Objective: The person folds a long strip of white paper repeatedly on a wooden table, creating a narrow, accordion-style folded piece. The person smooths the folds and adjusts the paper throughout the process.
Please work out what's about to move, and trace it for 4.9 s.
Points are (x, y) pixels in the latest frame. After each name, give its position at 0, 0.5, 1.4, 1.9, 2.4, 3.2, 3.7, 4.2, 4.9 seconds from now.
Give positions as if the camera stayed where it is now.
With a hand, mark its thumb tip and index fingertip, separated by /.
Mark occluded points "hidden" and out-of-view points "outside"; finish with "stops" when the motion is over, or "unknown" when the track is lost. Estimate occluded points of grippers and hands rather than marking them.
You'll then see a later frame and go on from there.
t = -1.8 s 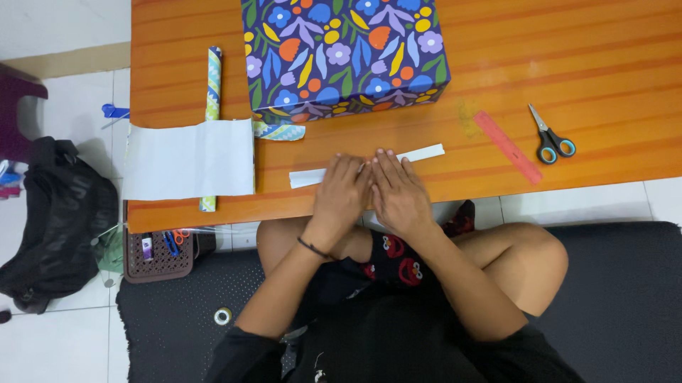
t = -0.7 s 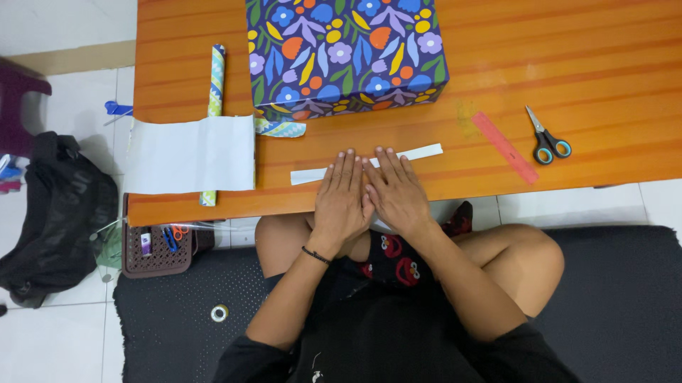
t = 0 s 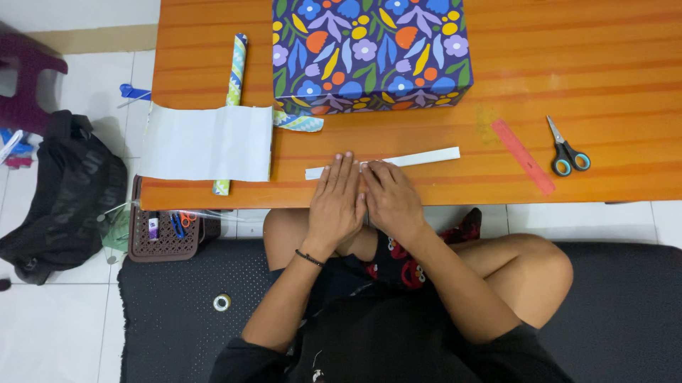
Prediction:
folded white paper strip: (383, 164) (393, 138) (392, 137) (396, 137) (392, 140) (391, 140) (383, 154) (382, 157) (388, 157)
left hand: (361, 193)/(354, 161) (362, 172)/(356, 140) (362, 180)/(349, 143) (363, 178)/(337, 143) (354, 175)/(332, 145) (351, 154)/(355, 137) (362, 167)/(364, 148) (367, 165)/(365, 159) (386, 152)/(382, 154)
right hand: (366, 191)/(364, 165) (374, 165)/(375, 139) (366, 173)/(357, 136) (382, 163)/(376, 136) (470, 149)/(468, 125) (432, 142)/(436, 122) (418, 157)/(417, 147) (420, 159)/(421, 153) (438, 153)/(439, 151)

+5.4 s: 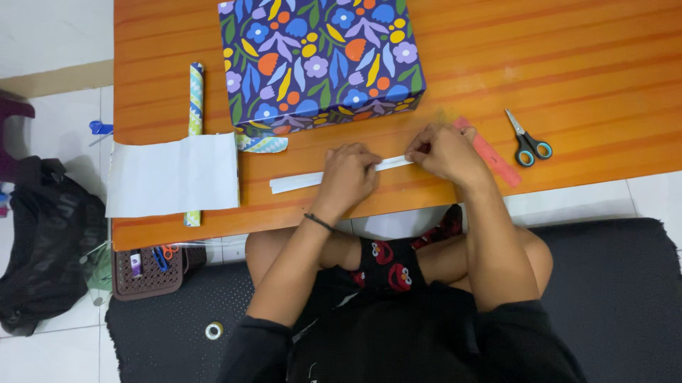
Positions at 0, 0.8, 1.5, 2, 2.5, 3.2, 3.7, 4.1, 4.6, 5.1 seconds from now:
left hand: (376, 168)/(378, 163) (388, 159)/(384, 160) (392, 158)/(386, 157) (381, 161)/(375, 160) (354, 169)/(346, 165) (356, 169)/(340, 167) (356, 170)/(341, 167) (345, 171)/(335, 169) (328, 180)/(321, 178) (324, 173)/(318, 177)
right hand: (410, 159)/(413, 158) (416, 154)/(413, 148) (412, 178)/(418, 150) (405, 178)/(400, 150) (406, 179)/(400, 150) (398, 182)/(395, 153) (397, 182)/(405, 148) (370, 190)/(364, 163) stops

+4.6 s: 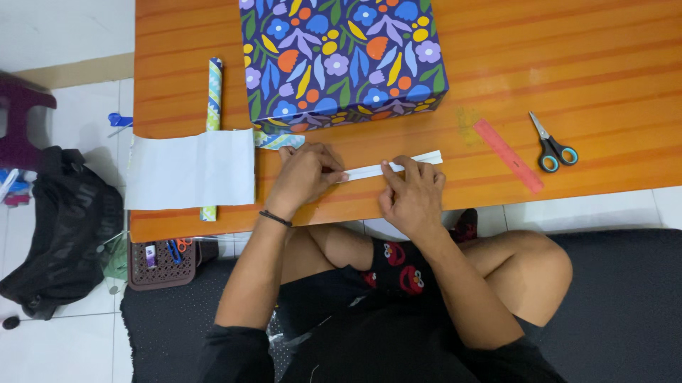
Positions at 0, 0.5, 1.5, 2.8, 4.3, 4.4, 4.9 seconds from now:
folded white paper strip: (364, 172) (363, 173) (368, 176) (388, 179) stops
left hand: (346, 180)/(339, 177) (342, 172)/(336, 176) (327, 193)/(326, 187) (339, 186)/(329, 188) (320, 193)/(315, 188) (317, 193)/(313, 179) (362, 225)/(337, 187)
right hand: (390, 189)/(385, 164) (389, 190)/(384, 165) (382, 186)/(386, 168) (361, 180)/(366, 178) (343, 186)/(346, 183) (343, 187)/(347, 184) (351, 205)/(341, 181)

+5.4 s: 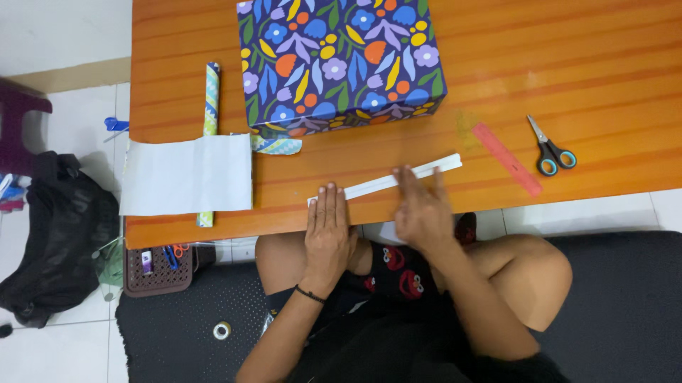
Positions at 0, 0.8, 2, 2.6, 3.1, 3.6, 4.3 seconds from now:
folded white paper strip: (385, 182) (388, 182) (433, 176) (406, 188) (401, 184) (396, 183) (400, 190)
left hand: (354, 231)/(337, 189) (343, 212)/(328, 187) (386, 192)/(354, 153) (362, 206)/(366, 195) (361, 202)/(365, 189) (367, 199)/(371, 191) (409, 197)/(407, 192)
right hand: (405, 205)/(404, 166) (434, 179)/(437, 158) (409, 181)/(410, 174) (386, 206)/(376, 193) (426, 189)/(420, 177) (422, 187)/(417, 179) (425, 193)/(421, 188)

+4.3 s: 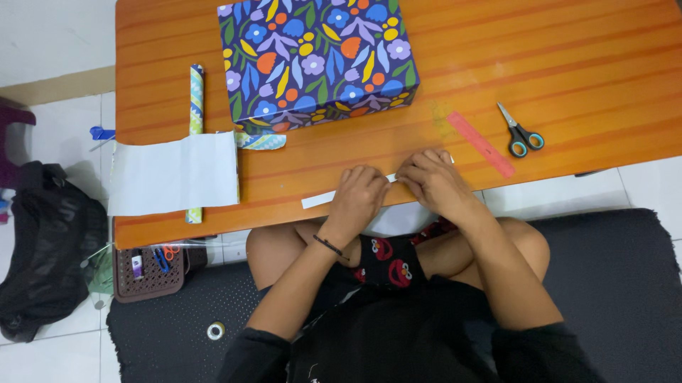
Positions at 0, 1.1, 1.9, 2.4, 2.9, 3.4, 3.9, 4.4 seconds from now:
left hand: (389, 187)/(386, 182) (402, 171)/(399, 172) (403, 178)/(409, 171) (402, 171)/(402, 172) (402, 174)/(415, 166) (405, 188)/(415, 161) stops
right hand: (405, 183)/(400, 178) (423, 168)/(423, 164) (443, 174)/(437, 165) (438, 162)/(438, 159) (436, 161)/(438, 156) (424, 196)/(425, 163) (445, 178)/(446, 152) (443, 181)/(446, 149)

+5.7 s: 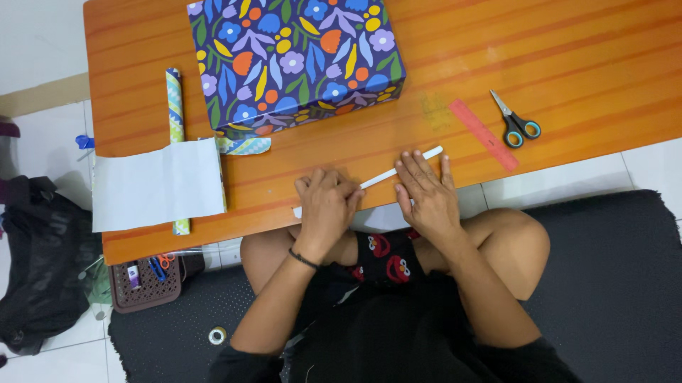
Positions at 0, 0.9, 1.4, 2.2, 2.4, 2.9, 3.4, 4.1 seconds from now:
left hand: (361, 192)/(356, 188) (339, 205)/(338, 200) (339, 203)/(335, 199) (337, 197)/(336, 196) (338, 197)/(336, 196) (322, 208)/(316, 199) (312, 208)/(304, 199) (300, 222)/(276, 211)
right hand: (399, 185)/(398, 162) (360, 191)/(358, 187) (358, 192)/(359, 186) (360, 191)/(359, 185) (359, 209)/(352, 189) (352, 220)/(342, 192) (343, 219)/(341, 193) (341, 221)/(340, 194)

